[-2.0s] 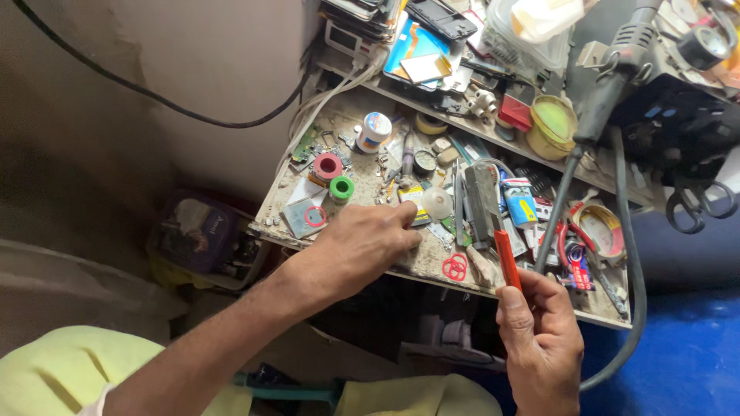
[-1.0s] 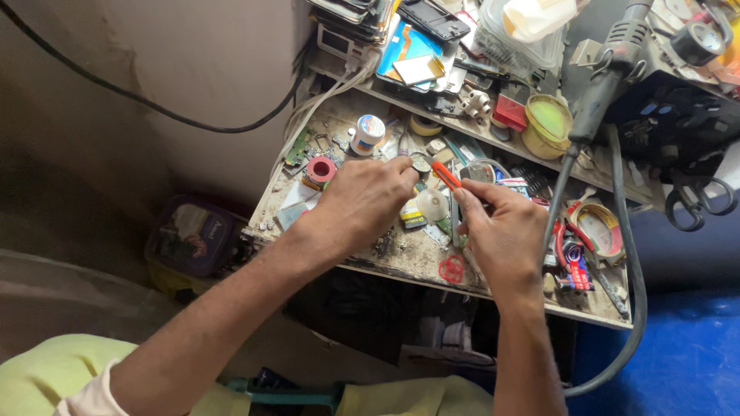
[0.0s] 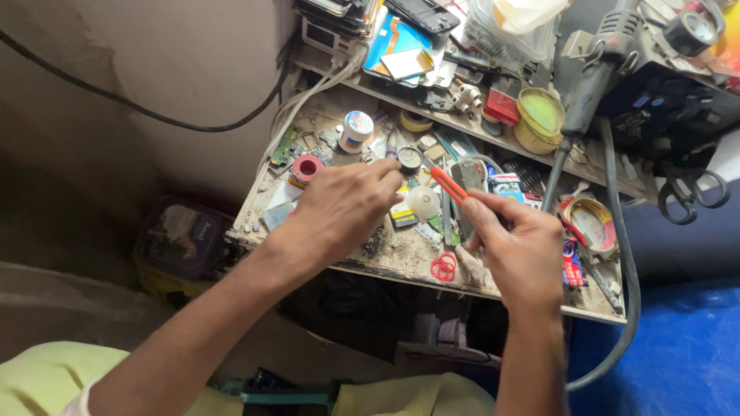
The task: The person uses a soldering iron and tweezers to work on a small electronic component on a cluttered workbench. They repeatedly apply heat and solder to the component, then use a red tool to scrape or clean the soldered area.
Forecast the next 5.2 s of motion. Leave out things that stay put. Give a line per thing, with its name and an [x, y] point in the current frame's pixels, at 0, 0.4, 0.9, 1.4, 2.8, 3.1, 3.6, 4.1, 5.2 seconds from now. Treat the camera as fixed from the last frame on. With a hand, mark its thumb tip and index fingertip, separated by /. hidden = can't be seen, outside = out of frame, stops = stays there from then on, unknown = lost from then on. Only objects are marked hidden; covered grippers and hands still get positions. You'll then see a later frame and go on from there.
orange-red utility knife: [451, 187] [448, 287] [444, 287] [442, 287] [469, 159] [483, 174] [483, 214] [493, 228] [493, 228]
left hand: [395, 203]/[384, 192] [381, 254]/[386, 244] [381, 255]/[390, 244] [382, 255]/[390, 245] [150, 127]/[120, 77] unknown
right hand: [468, 205]/[468, 195] [450, 304]/[456, 284] [442, 306]/[447, 282] [439, 305]/[444, 279] [477, 190]/[489, 193] [491, 180]/[497, 187] [491, 207]/[499, 202] [555, 285]/[570, 281] outside/[424, 390]

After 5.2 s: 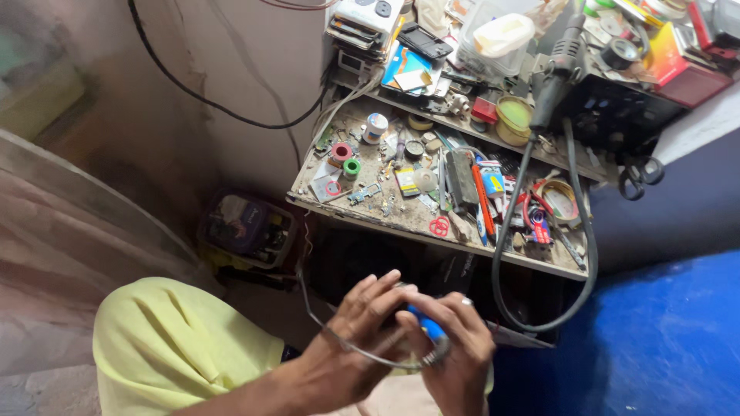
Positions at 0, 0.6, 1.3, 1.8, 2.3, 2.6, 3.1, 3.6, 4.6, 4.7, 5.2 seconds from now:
blue-handled soldering iron: [423, 321] [485, 282] [452, 255] [408, 228] [397, 229] [396, 228] [394, 227] [443, 245] [540, 291] [556, 307] [552, 324]
metal tweezers: [442, 181] [442, 181] [442, 181] [442, 181] [442, 181] [442, 181] [442, 181] [442, 181] [442, 181] [442, 181] [454, 191]
left hand: [406, 357]/[418, 322] [366, 188]/[350, 164] [355, 182]/[365, 161] [342, 200]/[344, 182] [344, 203]/[346, 186] [345, 205]/[347, 187] [345, 206]/[346, 188] [345, 202]/[347, 186] [412, 194]/[415, 183] [425, 190]/[435, 186] [434, 187]/[426, 175]
right hand: [406, 315]/[421, 295] [495, 290]/[496, 279] [457, 264]/[453, 240] [394, 215]/[407, 204] [384, 220]/[395, 204] [383, 220]/[395, 204] [381, 218]/[392, 201] [433, 237]/[441, 226] [541, 288]/[538, 278] [560, 306]/[558, 294] [556, 325]/[554, 312]

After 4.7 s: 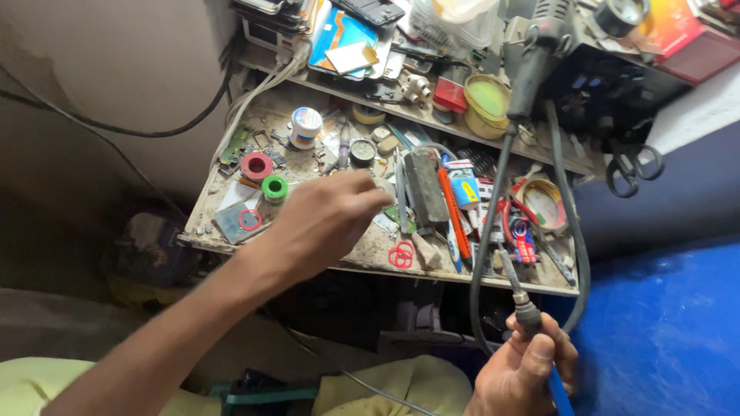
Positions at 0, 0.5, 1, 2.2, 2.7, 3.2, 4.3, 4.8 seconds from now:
blue-handled soldering iron: [539, 344] [534, 361] [526, 358] [432, 306] [426, 302] stops
metal tweezers: [400, 193] [412, 200] [413, 209] [297, 204] [312, 220] stops
left hand: [372, 210]/[385, 204] [387, 198]/[377, 184] [369, 200]/[371, 192] [306, 213]/[313, 202] [316, 226]/[310, 213] [317, 229]/[312, 216] stops
right hand: [543, 346]/[539, 326] [539, 364]/[535, 344] [529, 361]/[525, 340] [416, 291]/[426, 277] [412, 287]/[416, 279] stops

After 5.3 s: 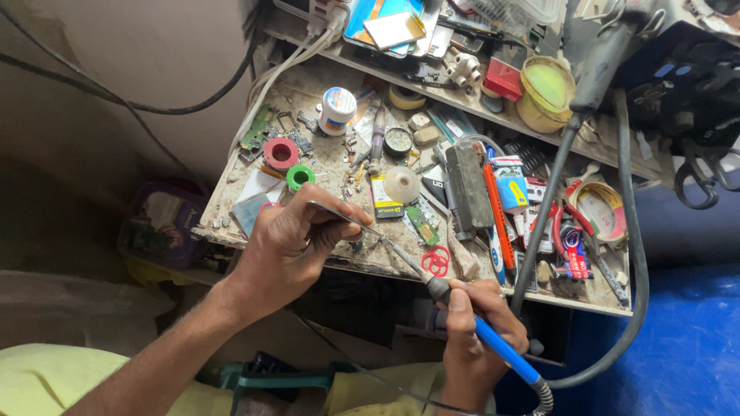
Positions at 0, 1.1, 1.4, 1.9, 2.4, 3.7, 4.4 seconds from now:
metal tweezers: [345, 218] [344, 219] [345, 219] [344, 220] [344, 219] [348, 235] [349, 234]
left hand: [350, 229]/[343, 212] [351, 229]/[342, 213] [352, 229]/[342, 214] [348, 230]/[342, 215] [350, 229]/[341, 213] [352, 242]/[355, 221] [353, 242]/[356, 223]
right hand: [456, 293]/[456, 284] [453, 291]/[452, 285] [451, 291]/[451, 283] [452, 290]/[451, 285] [456, 292]/[453, 287] [458, 304]/[460, 298] [459, 304]/[462, 299]

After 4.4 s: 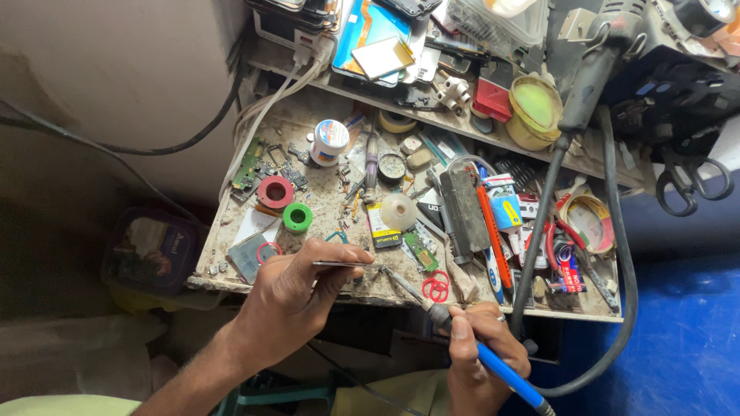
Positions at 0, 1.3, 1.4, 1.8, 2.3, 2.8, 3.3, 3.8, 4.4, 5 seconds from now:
blue-handled soldering iron: [468, 340] [470, 319] [468, 318] [467, 323] [465, 322] [467, 324] [465, 324] [465, 325] [469, 333] [459, 341]
metal tweezers: [345, 265] [332, 158] [362, 135] [376, 127] [375, 129] [375, 130] [377, 131] [380, 135] [327, 263] [336, 278]
left hand: [348, 270]/[351, 255] [355, 174]/[340, 159] [390, 151]/[373, 141] [389, 139]/[374, 135] [390, 140]/[377, 139] [389, 139]/[374, 137] [393, 140]/[376, 136] [396, 143]/[383, 139] [351, 260]/[341, 254] [350, 279]/[340, 273]
right hand: [457, 322]/[459, 315] [461, 301]/[463, 286] [459, 300]/[461, 284] [455, 303]/[458, 289] [454, 301]/[457, 287] [454, 302]/[457, 289] [454, 302]/[456, 289] [454, 303]/[456, 290] [456, 307]/[457, 297] [446, 314]/[446, 311]

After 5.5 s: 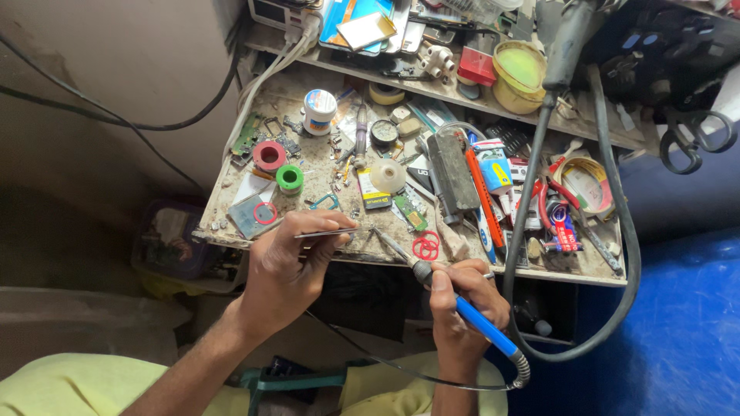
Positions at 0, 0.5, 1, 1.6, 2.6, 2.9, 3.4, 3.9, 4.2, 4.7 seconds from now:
metal tweezers: [326, 232] [321, 231] [320, 233] [319, 233] [320, 231] [326, 232] [322, 230] [360, 85] [367, 100] [368, 105]
left hand: [343, 235]/[329, 226] [337, 234]/[321, 224] [335, 234]/[323, 227] [333, 234]/[323, 225] [336, 234]/[321, 226] [342, 235]/[326, 224] [338, 233]/[322, 223] [380, 98]/[363, 91] [382, 111]/[370, 104] [381, 114]/[370, 106]
right hand: [436, 274]/[439, 270] [435, 273]/[438, 268] [434, 275]/[436, 269] [432, 273]/[435, 267] [441, 275]/[441, 270] [440, 274]/[440, 268] [437, 273]/[438, 268] [438, 264]/[444, 255] stops

